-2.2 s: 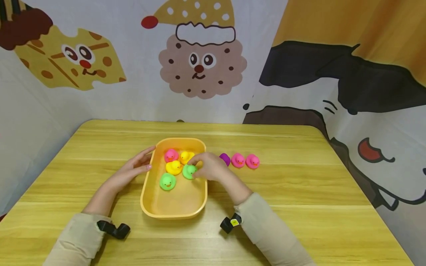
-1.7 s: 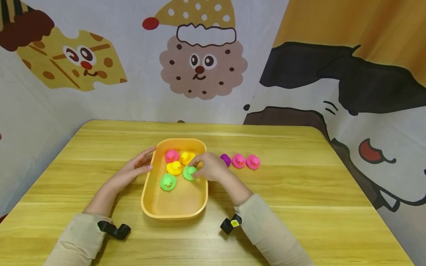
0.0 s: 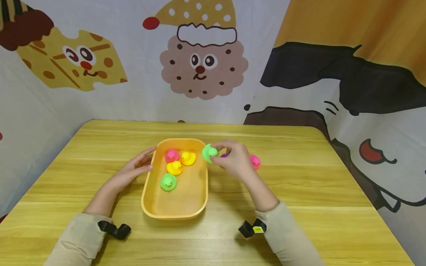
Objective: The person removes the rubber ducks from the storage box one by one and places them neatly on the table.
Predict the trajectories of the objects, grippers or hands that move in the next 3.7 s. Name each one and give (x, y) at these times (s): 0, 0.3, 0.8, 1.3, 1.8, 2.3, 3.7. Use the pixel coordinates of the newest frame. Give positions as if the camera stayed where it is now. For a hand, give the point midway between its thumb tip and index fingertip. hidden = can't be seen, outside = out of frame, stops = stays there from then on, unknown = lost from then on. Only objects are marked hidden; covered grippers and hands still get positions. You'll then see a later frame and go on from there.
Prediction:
green rubber duck: (210, 153) (219, 153) (234, 153) (250, 152) (263, 153) (270, 156) (268, 162)
right hand: (212, 153) (221, 153) (237, 153) (254, 152) (267, 152) (273, 155) (271, 161)

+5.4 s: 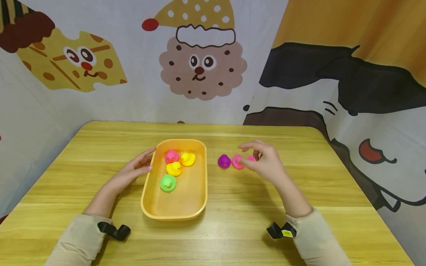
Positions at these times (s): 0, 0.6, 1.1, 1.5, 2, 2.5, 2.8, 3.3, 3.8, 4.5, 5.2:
green rubber duck: (168, 183) (168, 183) (168, 183) (168, 183) (168, 183) (167, 184) (167, 184) (168, 181) (169, 178) (182, 173) (211, 164)
right hand: (239, 155) (203, 167) (180, 179) (169, 182) (166, 184) (165, 186) (165, 186) (164, 183) (165, 179) (179, 174) (210, 166)

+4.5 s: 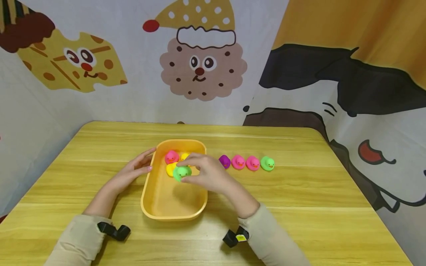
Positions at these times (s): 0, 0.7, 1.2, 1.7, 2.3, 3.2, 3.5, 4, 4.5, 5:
green rubber duck: (182, 173) (211, 165) (235, 156) (258, 154) (278, 157) (284, 163) stops
right hand: (179, 174) (211, 166) (236, 158) (259, 155) (280, 157) (287, 163) (286, 163) (285, 165) (285, 165) (282, 154)

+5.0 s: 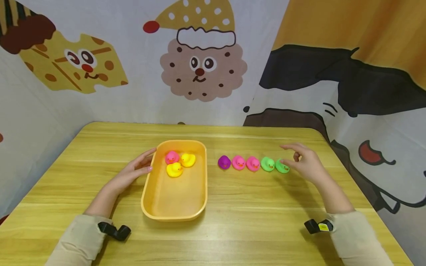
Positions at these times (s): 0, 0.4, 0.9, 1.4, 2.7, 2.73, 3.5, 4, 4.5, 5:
right hand: (282, 154) (268, 151) (241, 153) (215, 158) (179, 163) (178, 163) (176, 168) (176, 168) (175, 166) (175, 165)

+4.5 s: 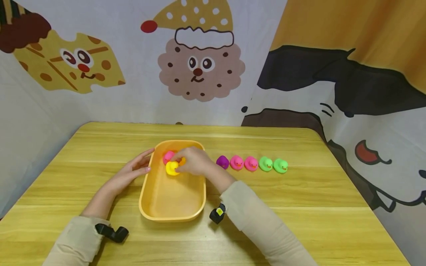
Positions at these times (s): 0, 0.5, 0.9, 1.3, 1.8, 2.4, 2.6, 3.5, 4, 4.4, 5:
yellow rubber duck: (172, 168) (172, 166) (177, 163) (184, 162) (198, 160) (225, 157) (231, 157) (267, 156) (284, 155) (292, 158) (297, 161)
right hand: (174, 167) (173, 165) (178, 163) (185, 162) (200, 161) (228, 159) (235, 159) (272, 158) (290, 156) (297, 157) (302, 159)

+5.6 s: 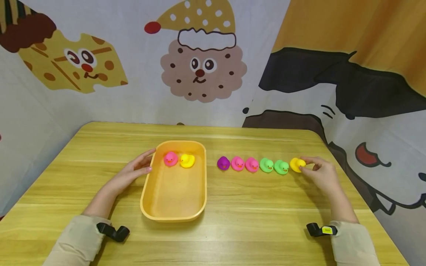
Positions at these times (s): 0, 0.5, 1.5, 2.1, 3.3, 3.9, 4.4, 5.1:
right hand: (303, 163) (302, 164) (305, 160) (298, 152) (232, 162) (208, 161) (195, 160) (187, 156)

